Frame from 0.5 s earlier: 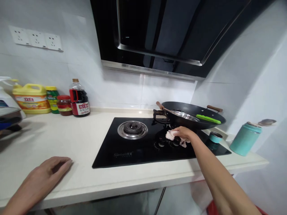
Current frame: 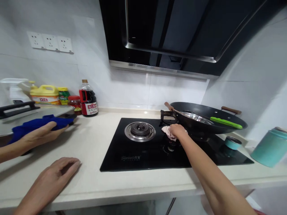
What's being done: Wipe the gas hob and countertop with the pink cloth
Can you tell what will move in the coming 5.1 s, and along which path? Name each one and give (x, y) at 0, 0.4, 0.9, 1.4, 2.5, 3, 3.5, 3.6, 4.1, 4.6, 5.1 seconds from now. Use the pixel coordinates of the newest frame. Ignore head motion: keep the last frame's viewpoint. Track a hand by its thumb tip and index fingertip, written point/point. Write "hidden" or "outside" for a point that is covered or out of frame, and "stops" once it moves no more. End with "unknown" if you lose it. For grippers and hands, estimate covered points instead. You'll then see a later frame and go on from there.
pink cloth: (169, 131) (154, 138) (122, 153) (153, 167) (145, 182) (144, 181) outside outside outside outside (82, 202)
left hand: (80, 164)/(80, 165) (79, 163)/(80, 164) (78, 162)/(80, 164) (71, 163)/(73, 166) (81, 169)/(83, 165) (81, 172)/(84, 164) outside outside outside outside outside/(100, 177)

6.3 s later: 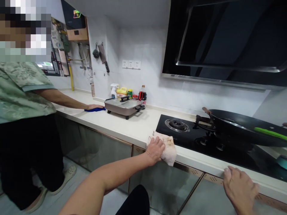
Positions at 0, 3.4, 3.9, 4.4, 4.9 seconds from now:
pink cloth: (165, 148) (162, 149) (114, 132) (123, 136) (155, 147)
left hand: (163, 160)/(165, 146) (156, 159)/(160, 147) (110, 139)/(115, 127) (123, 144)/(125, 133) (158, 157)/(161, 145)

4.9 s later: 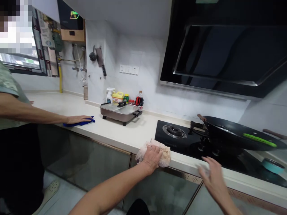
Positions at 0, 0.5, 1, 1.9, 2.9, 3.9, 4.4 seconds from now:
pink cloth: (156, 153) (161, 157) (160, 150) (275, 188) (163, 154) (184, 144) (158, 137)
left hand: (159, 165)/(162, 151) (155, 153)/(159, 147) (142, 134)/(140, 135) (143, 134)/(140, 136) (143, 134)/(141, 137) (143, 137)/(142, 138) (143, 136)/(143, 136)
right hand: (200, 166)/(202, 158) (160, 167)/(163, 150) (157, 157)/(155, 147) (274, 197)/(277, 185) (161, 162)/(161, 148) (180, 144)/(182, 138) (152, 136)/(152, 133)

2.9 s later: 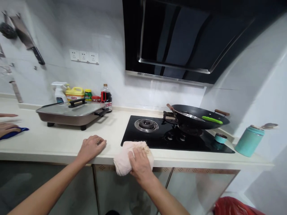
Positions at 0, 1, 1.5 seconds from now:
pink cloth: (132, 157) (154, 140) (126, 139)
right hand: (130, 166)/(129, 151) (150, 141)/(152, 133) (118, 140)/(120, 135)

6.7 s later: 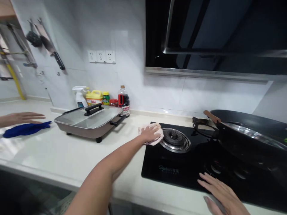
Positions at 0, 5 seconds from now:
pink cloth: (152, 134) (142, 204)
left hand: (162, 135)/(160, 128) (140, 181)/(150, 187)
right hand: (206, 200)/(199, 181) outside

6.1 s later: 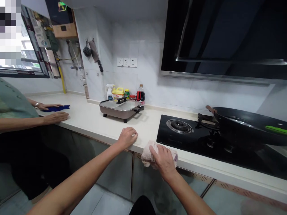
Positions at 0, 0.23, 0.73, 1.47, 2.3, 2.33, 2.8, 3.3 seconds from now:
pink cloth: (157, 155) (181, 162) (223, 171) (188, 139) (199, 146) (201, 148) (242, 161) (245, 154)
right hand: (153, 157)/(150, 146) (180, 167)/(175, 154) (224, 161)/(222, 150) (175, 133)/(178, 131) (192, 143)/(193, 139) (195, 145)/(196, 141) (244, 160)/(245, 156) (242, 147)/(242, 147)

